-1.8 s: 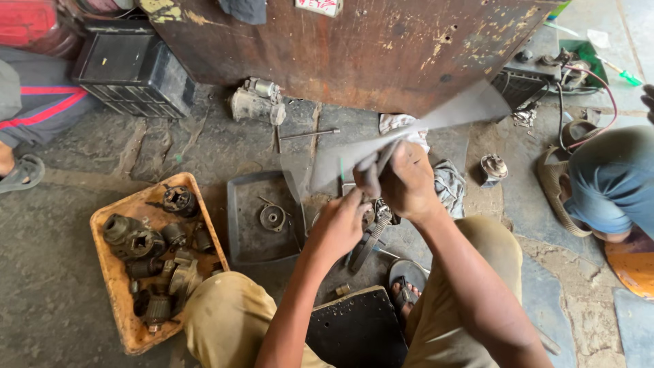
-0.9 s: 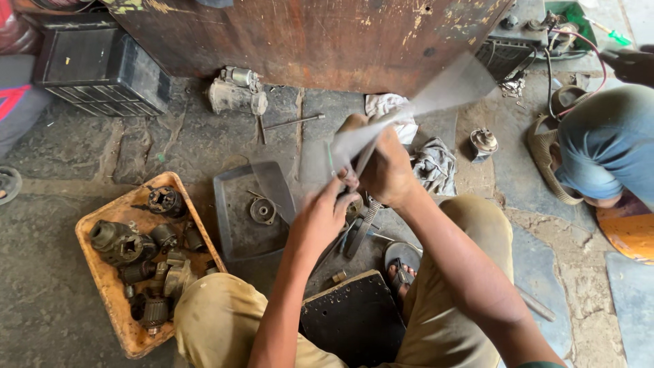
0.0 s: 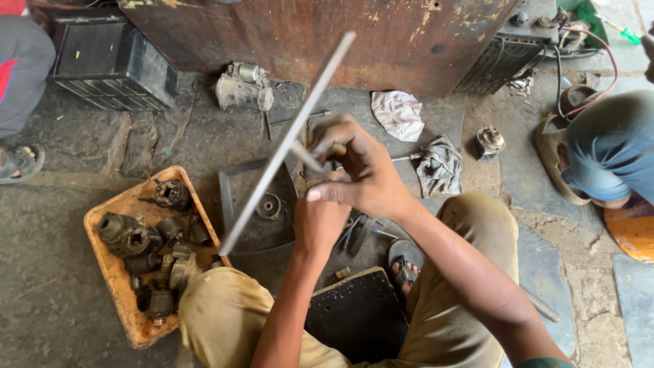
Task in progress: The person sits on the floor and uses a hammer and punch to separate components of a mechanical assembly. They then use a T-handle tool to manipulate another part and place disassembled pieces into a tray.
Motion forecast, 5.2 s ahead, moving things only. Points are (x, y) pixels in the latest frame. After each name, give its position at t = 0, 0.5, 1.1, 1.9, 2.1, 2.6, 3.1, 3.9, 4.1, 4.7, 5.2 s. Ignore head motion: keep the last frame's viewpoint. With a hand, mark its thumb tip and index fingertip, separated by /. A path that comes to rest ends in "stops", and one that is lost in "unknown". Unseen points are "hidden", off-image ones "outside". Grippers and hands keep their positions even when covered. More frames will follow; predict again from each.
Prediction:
metal T-handle socket wrench: (315, 166) (363, 151) (377, 130) (387, 131) (387, 137) (385, 135) (383, 159) (387, 157) (378, 161) (371, 152) (368, 161)
left hand: (346, 193)/(342, 183) (354, 195)/(358, 180) (368, 188)/(341, 171) (360, 192)/(360, 169) (373, 187)/(350, 170) (351, 210)/(354, 190) (457, 343)/(455, 318) (399, 320)/(372, 310) (366, 234)/(347, 189) (363, 196)/(354, 180) (372, 199)/(361, 178)
right hand: (312, 197)/(327, 158) (376, 147)/(353, 154) (360, 143)/(386, 119) (375, 146)/(373, 120) (372, 148)/(381, 119) (394, 124)/(389, 119) (385, 157)/(389, 125) (389, 164)/(386, 145) (391, 154)/(378, 150) (357, 171)/(365, 143) (383, 162)/(366, 157)

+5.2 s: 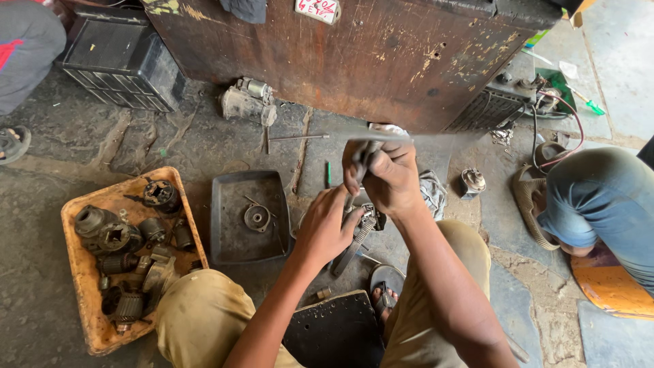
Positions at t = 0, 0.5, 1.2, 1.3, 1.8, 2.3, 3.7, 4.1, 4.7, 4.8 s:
metal T-handle socket wrench: (362, 167) (379, 151) (371, 155) (379, 154) (381, 158) (374, 158) (367, 171) (368, 166) (371, 161) (373, 161)
left hand: (361, 209)/(352, 187) (362, 211)/(337, 201) (356, 208)/(345, 197) (363, 210)/(340, 203) (350, 210)/(353, 182) (358, 214)/(333, 208) (358, 219)/(345, 185) (361, 219)/(334, 200) (346, 224)/(351, 185) (347, 219)/(350, 183)
right hand: (379, 161)/(361, 158) (364, 158)/(373, 134) (395, 152)/(364, 129) (371, 160)/(370, 125) (406, 128)/(381, 157) (361, 164)/(378, 139) (390, 155)/(359, 166) (336, 177)/(353, 149) (390, 155)/(361, 160) (399, 149)/(362, 176)

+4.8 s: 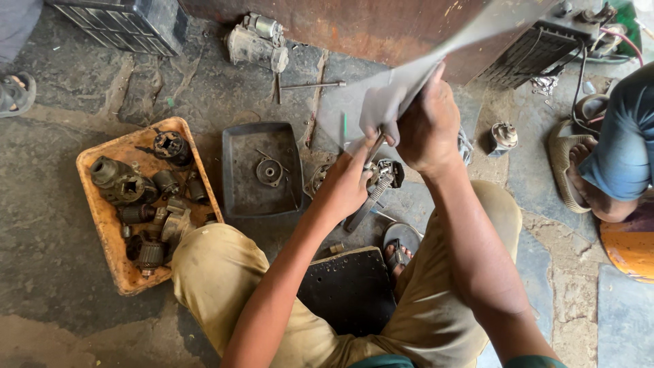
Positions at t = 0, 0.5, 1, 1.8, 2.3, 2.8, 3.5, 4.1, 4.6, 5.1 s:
metal T-handle socket wrench: (404, 104) (392, 108) (393, 102) (393, 112) (391, 112) (400, 111) (392, 113) (402, 108) (409, 104) (398, 111)
left hand: (369, 171)/(374, 132) (376, 173)/(351, 148) (373, 167)/(360, 149) (375, 167)/(362, 156) (383, 173)/(358, 141) (379, 175)/(351, 164) (379, 170)/(358, 162) (376, 169)/(375, 149) (386, 172)/(369, 145) (391, 177)/(354, 166)
right hand: (442, 83)/(392, 119) (386, 115)/(400, 84) (420, 77)/(386, 83) (401, 107)/(390, 71) (415, 97)/(396, 102) (387, 117)/(409, 85) (378, 127)/(395, 85) (440, 80)/(399, 81) (431, 91)/(411, 88) (379, 116)/(402, 81)

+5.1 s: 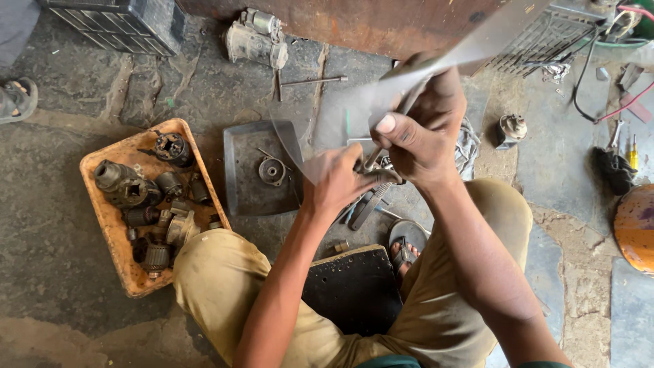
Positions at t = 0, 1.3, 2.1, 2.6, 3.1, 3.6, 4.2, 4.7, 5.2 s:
metal T-handle socket wrench: (402, 109) (412, 108) (416, 108) (404, 95) (414, 96) (415, 105) (409, 105) (424, 102) (413, 100)
left hand: (396, 176)/(358, 165) (381, 174)/(380, 158) (389, 172)/(374, 158) (392, 173)/(371, 138) (394, 181)/(351, 141) (376, 171)/(379, 148) (391, 175)/(384, 133) (390, 183)/(353, 164) (381, 166)/(374, 142)
right hand: (381, 118)/(406, 80) (446, 88)/(399, 93) (436, 86)/(402, 86) (432, 72)/(392, 98) (397, 98)/(427, 69) (443, 81)/(396, 87) (434, 101)/(398, 96) (409, 104)/(414, 91) (460, 70)/(402, 80)

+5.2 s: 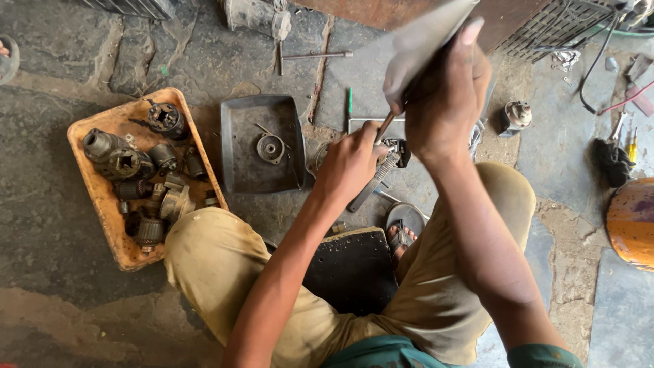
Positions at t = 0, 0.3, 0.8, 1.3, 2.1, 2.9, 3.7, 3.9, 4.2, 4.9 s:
metal T-handle socket wrench: (421, 74) (432, 70) (415, 75) (417, 81) (427, 73) (423, 69) (432, 72) (434, 64) (435, 69) (415, 56)
left hand: (382, 145)/(377, 119) (397, 157)/(357, 153) (376, 158)/(366, 140) (384, 149)/(377, 133) (385, 143)/(378, 130) (386, 141)/(378, 127) (388, 141)/(380, 126) (388, 140)/(376, 126) (389, 138)/(377, 123) (385, 136)/(375, 119)
right hand: (479, 36)/(415, 47) (444, 46)/(454, 37) (431, 86)/(415, 55) (451, 66)/(409, 58) (436, 55)/(439, 43) (468, 33)/(421, 57) (449, 45)/(461, 32) (465, 32)/(459, 38) (480, 20)/(445, 22) (423, 48)/(425, 27)

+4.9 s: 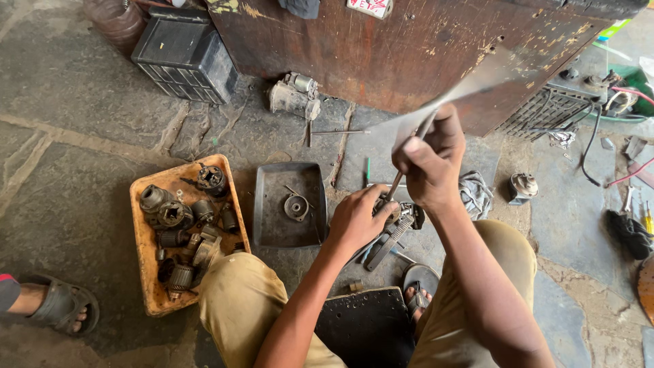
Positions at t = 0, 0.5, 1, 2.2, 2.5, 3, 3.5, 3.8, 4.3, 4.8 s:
metal T-handle socket wrench: (416, 141) (416, 143) (416, 141) (486, 154) (484, 157) (488, 149) (488, 149) stops
left hand: (397, 203)/(388, 189) (393, 212)/(385, 194) (391, 218)/(377, 207) (308, 214)/(296, 204) (357, 217)/(346, 202) (383, 235)/(377, 210) (382, 231)/(377, 215) (382, 227)/(376, 211) (379, 230)/(373, 219) (386, 241)/(373, 218)
right hand: (417, 137)/(420, 122) (437, 130)/(416, 120) (433, 132)/(409, 130) (556, 122)/(515, 124) (548, 122)/(510, 130) (538, 114)/(508, 122) (534, 111)/(506, 120) (535, 110)/(506, 123) (529, 109)/(502, 121) (523, 110)/(498, 123)

